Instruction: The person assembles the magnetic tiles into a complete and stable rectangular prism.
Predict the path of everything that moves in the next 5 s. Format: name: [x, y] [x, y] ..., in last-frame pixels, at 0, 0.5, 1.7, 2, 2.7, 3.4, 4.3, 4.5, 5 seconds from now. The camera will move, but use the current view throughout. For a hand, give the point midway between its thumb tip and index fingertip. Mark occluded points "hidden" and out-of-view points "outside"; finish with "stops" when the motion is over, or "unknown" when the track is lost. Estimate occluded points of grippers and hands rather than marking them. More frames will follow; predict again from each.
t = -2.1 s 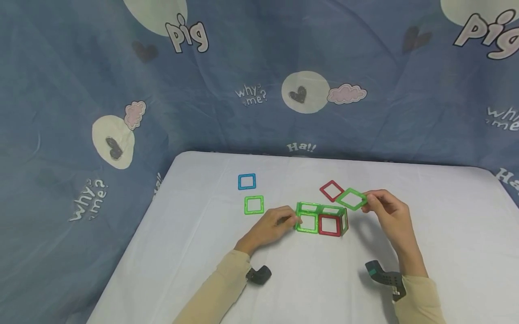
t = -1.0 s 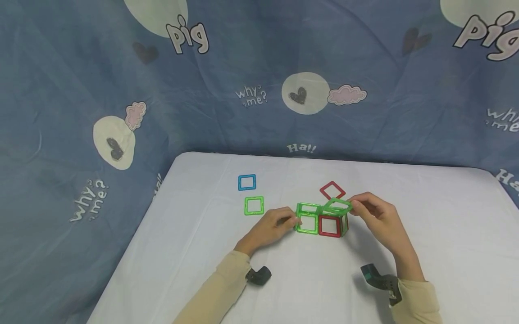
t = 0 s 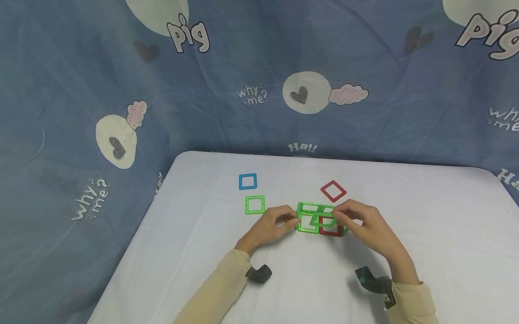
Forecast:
green square magnetic tile: [324, 221] [321, 224] [313, 228] [311, 228] stops
right hand: [325, 216] [323, 220] [314, 224] [312, 226] [309, 227] stops

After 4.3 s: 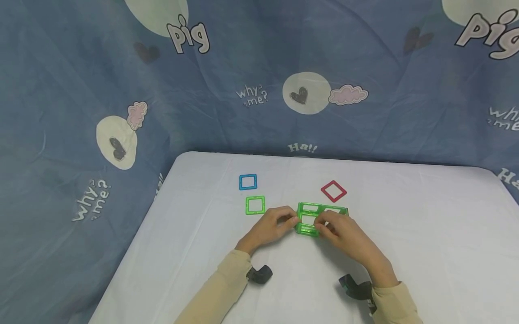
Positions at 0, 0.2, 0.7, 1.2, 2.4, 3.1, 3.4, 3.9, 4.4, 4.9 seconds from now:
right hand: [307, 228] [307, 227] [307, 227] [307, 227] [307, 227] [310, 222] [320, 211] [339, 198] [345, 197] [335, 203]

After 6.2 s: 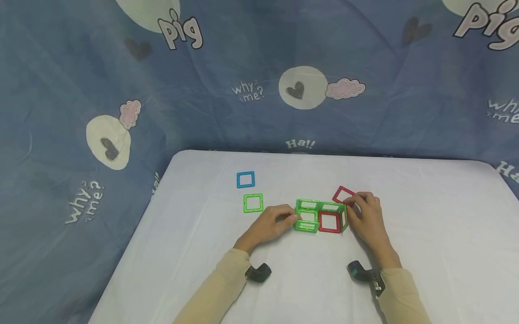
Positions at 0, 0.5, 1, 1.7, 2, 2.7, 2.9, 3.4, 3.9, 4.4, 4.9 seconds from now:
red and green square magnetic tile: [345, 196] [350, 193] [360, 190] [360, 188] [362, 188] [357, 194] [354, 196] [348, 203] [345, 209] [341, 212] [337, 217]
right hand: [337, 205] [344, 198] [363, 192] [364, 191] [365, 190] [361, 192] [359, 194] [351, 199] [347, 204] [344, 207] [341, 213]

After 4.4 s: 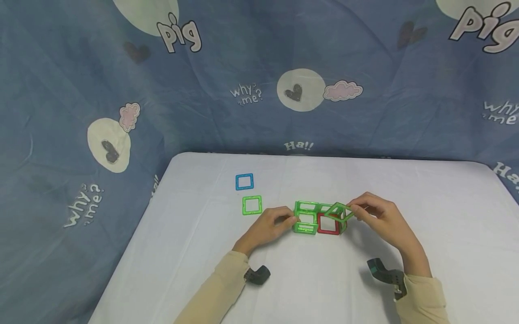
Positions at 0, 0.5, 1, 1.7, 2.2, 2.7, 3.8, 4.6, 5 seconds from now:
red and green square magnetic tile: [339, 213] [335, 218] [334, 223] [332, 225] [331, 227] [329, 229] stops
right hand: [343, 209] [340, 214] [337, 218] [333, 221] [331, 222] [330, 223] [327, 224] [327, 225] [333, 214]

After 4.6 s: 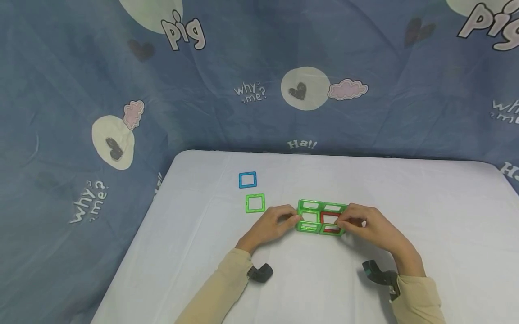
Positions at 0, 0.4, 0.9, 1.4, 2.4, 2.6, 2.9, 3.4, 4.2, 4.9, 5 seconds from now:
left hand: [292, 220] [292, 220] [292, 219] [293, 219] [291, 217] [290, 214] [284, 206] [271, 201] [259, 199] stops
right hand: [331, 224] [337, 214] [349, 207] [353, 214] [337, 228] stops

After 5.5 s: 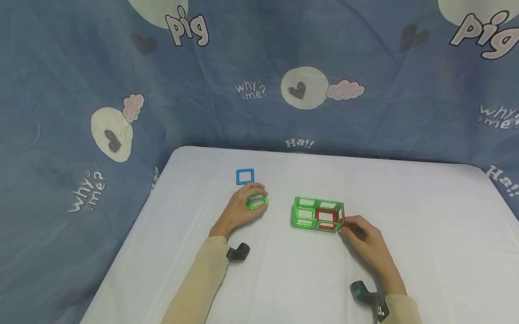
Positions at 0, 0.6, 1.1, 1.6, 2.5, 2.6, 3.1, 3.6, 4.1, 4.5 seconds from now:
green square magnetic tile: [257, 202] [263, 201] [277, 201] [288, 201] [306, 204] [307, 204] [313, 206] [323, 208] [328, 210] [332, 212]
left hand: [258, 200] [265, 199] [277, 201] [289, 203] [306, 207] [308, 207] [315, 210] [324, 211] [328, 213] [332, 213]

